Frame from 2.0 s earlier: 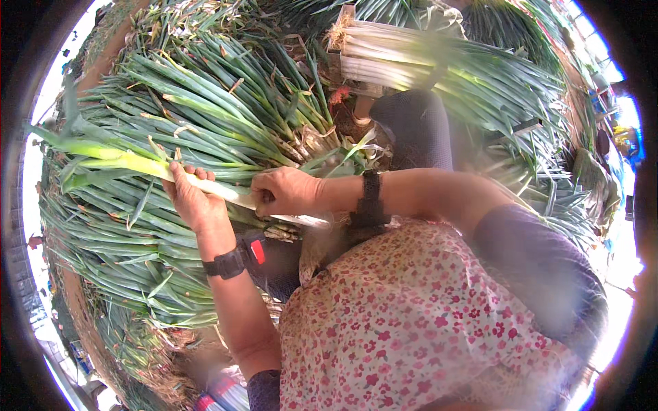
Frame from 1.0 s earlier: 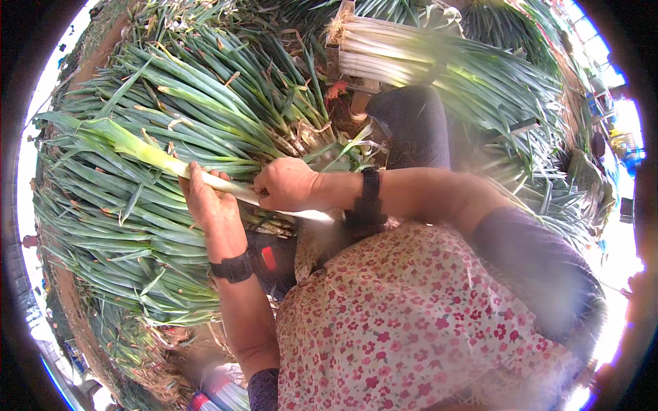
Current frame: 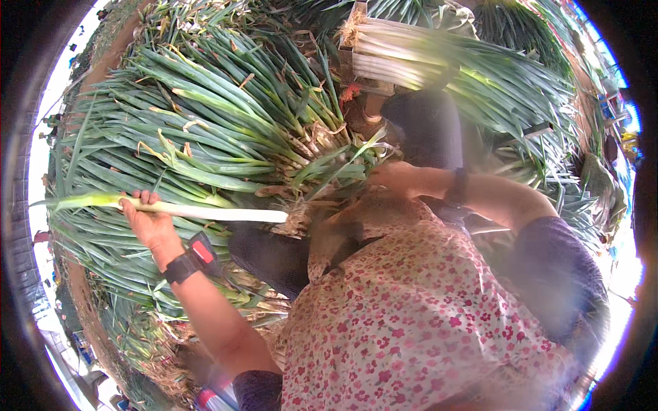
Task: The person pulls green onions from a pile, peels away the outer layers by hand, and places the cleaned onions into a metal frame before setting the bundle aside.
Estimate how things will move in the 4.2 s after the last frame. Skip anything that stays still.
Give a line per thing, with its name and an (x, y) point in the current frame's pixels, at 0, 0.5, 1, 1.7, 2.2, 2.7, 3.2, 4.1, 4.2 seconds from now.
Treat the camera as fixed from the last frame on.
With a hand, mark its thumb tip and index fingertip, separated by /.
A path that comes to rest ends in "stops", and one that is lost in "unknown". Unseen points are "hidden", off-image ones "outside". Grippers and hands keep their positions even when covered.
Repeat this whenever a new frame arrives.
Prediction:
green onion with long white stalk: (144, 206) (320, 65) (550, 42) (466, 42) (441, 45) hidden hidden hidden hidden
green onion with long white stalk: hidden hidden hidden hidden (213, 228) (134, 208) (153, 185) (161, 199) (160, 197)
left hand: (120, 200)/(125, 190) (344, 123)/(343, 108) (328, 186)/(328, 183) (286, 208)/(284, 204) (229, 220)/(216, 218) (121, 198)/(125, 183) (141, 176)/(149, 166) (136, 191)/(155, 160) (140, 188)/(157, 161)
right hand: (377, 198)/(368, 184) (329, 65)/(303, 64) (577, 63)/(570, 48) (469, 44)/(461, 36) (454, 56)/(453, 51) (242, 180)/(239, 161) (226, 141)/(222, 151) (222, 221)/(222, 224) (223, 219)/(223, 219)

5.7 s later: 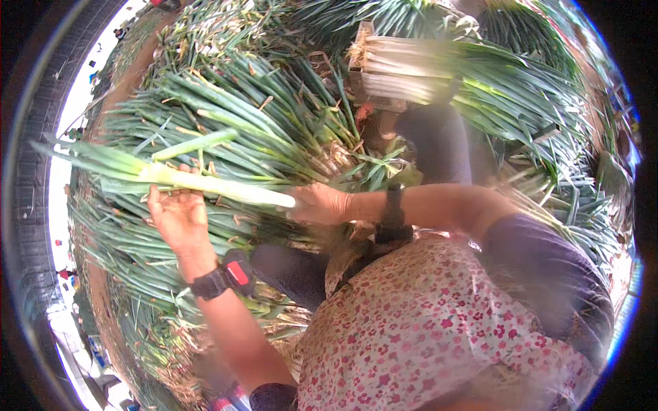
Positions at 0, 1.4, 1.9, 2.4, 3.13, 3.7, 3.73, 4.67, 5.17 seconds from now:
green onion with long white stalk: (180, 179) (243, 151) (223, 168) (236, 166) (213, 171) (215, 159) (215, 161) (152, 212) (139, 244)
left hand: (152, 188)/(163, 171) (231, 152)/(247, 143) (215, 166)/(223, 156) (218, 164)/(236, 149) (187, 165)/(213, 152) (194, 150)/(208, 142) (196, 150)/(209, 142) (111, 204)/(115, 207) (97, 243)/(101, 245)
right hand: (294, 221)/(286, 200) (280, 177)/(284, 171) (317, 228)/(321, 221) (267, 185)/(271, 192) (342, 207)/(343, 206) (260, 194)/(262, 182) (260, 193)/(265, 183) (272, 187)/(256, 225) (406, 205)/(395, 197)

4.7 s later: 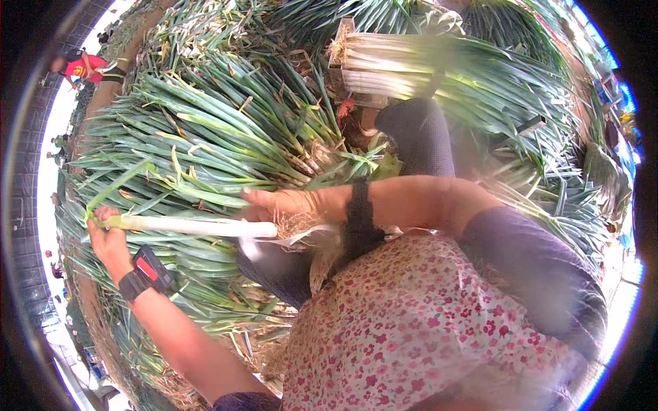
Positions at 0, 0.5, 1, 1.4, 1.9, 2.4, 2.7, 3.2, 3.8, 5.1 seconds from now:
green onion with long white stalk: (134, 223) (124, 256) (363, 120) (541, 59) (472, 36) (434, 41) (422, 37) hidden hidden hidden
green onion with long white stalk: hidden hidden hidden hidden hidden hidden hidden hidden (249, 262) (157, 213)
left hand: (93, 218)/(97, 220) (83, 258)/(87, 260) (367, 147)/(365, 137) (307, 184)/(305, 186) (321, 229)/(320, 231) (283, 225)/(283, 223) (253, 213)/(253, 215) (269, 231)/(264, 225) (266, 269)/(265, 271) (140, 206)/(143, 195)
right hand: (248, 192)/(235, 231) (387, 202)/(375, 194) (370, 116)/(333, 108) (572, 70)/(561, 48) (482, 47)/(472, 29) (455, 46)/(448, 31) (438, 63)/(433, 47) (403, 123)/(397, 107) (406, 115)/(401, 102) (199, 220)/(201, 210)

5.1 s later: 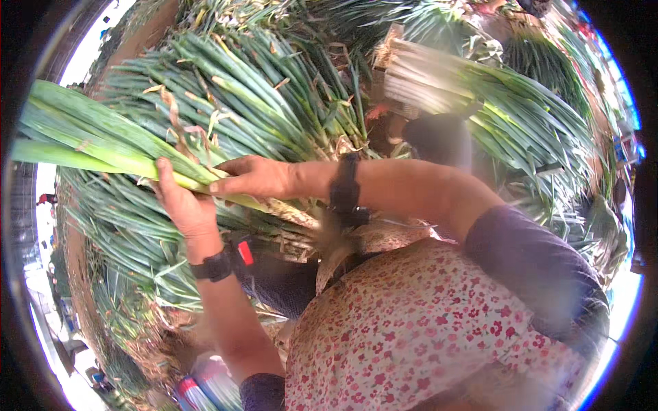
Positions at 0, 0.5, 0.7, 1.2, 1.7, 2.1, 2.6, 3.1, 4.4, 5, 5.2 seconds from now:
green onion with long white stalk: (175, 173) (180, 179) (159, 211) (141, 220) (164, 176) (179, 173) (203, 154) (132, 208) (326, 57) (527, 97) (531, 104)
long outer onion leaf with pale sheath: hidden (308, 122) (386, 173) (427, 161) (421, 155) (421, 155) (421, 155) (421, 155) (421, 155) (395, 161) (365, 196)
left hand: (159, 161)/(162, 150) (143, 169)/(159, 171) (119, 202)/(132, 207) (105, 218)/(111, 212) (230, 170)/(236, 164) (152, 168)/(167, 145) (190, 145)/(201, 130) (93, 189)/(97, 195) (324, 121)/(316, 115) (404, 123)/(410, 110) (355, 186)/(352, 182)
right hand: (221, 189)/(221, 180) (318, 120)/(313, 132) (394, 162)/(388, 178) (407, 154)/(403, 129) (293, 213)/(281, 193) (306, 224)/(292, 208) (248, 135)/(246, 138) (386, 206)/(382, 188) (363, 78)/(332, 52) (546, 110)/(539, 87) (542, 114)/(538, 92)

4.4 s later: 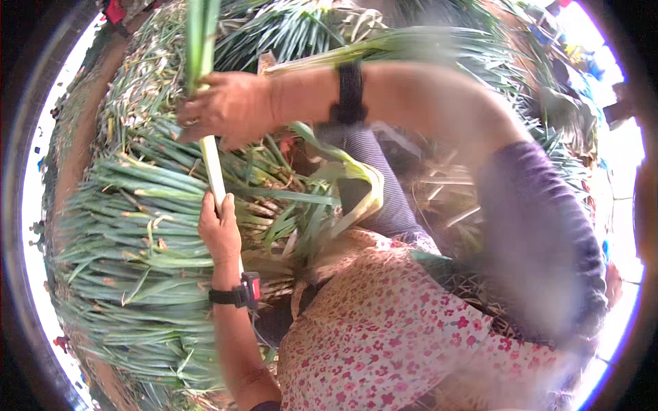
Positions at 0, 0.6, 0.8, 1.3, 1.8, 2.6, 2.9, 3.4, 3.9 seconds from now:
green onion with long white stalk: (207, 134) (413, 49) (422, 53) (379, 44) (379, 44) (379, 44) (379, 44) (379, 44) hidden
long outer onion leaf with pale sheath: (344, 162) (317, 185) (313, 224) hidden hidden hidden hidden hidden hidden
left hand: (229, 194)/(221, 191) (303, 149)/(302, 134) (295, 225)/(293, 220) (292, 126)/(289, 109) (293, 120)/(292, 104) (286, 114)/(284, 112) (290, 115)/(288, 111) (283, 114)/(285, 111) (296, 149)/(295, 135)
right hand: (233, 144)/(197, 139) (435, 51)/(417, 33) (434, 56)/(420, 38) (389, 102)/(377, 88) (411, 91)/(407, 75) (429, 117)/(432, 106) (501, 117)/(486, 122) (506, 85)/(507, 96) (502, 121)/(498, 125)

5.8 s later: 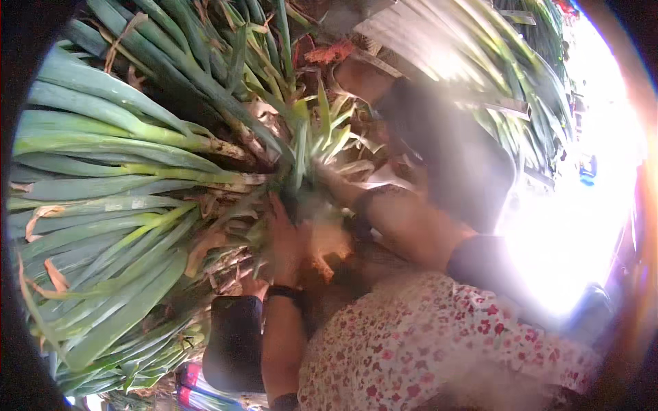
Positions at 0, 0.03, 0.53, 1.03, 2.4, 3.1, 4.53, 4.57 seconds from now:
bunch of onion leaf scraps: (308, 175) (293, 182) (352, 258) (452, 407) hidden hidden hidden hidden
unpeeled green onion: hidden hidden hidden hidden (221, 98) (210, 72) (133, 368) (135, 355)
left hand: (302, 222)/(276, 203) (299, 225)/(274, 208) (310, 297)/(306, 272) (235, 403)/(233, 380) unknown
right hand: (311, 164)/(308, 173) (300, 172)/(298, 180) (362, 196)/(353, 193) (467, 322)/(426, 285) (262, 149)/(257, 137) (235, 110)/(229, 99) (239, 381)/(215, 338) (241, 374)/(218, 337)

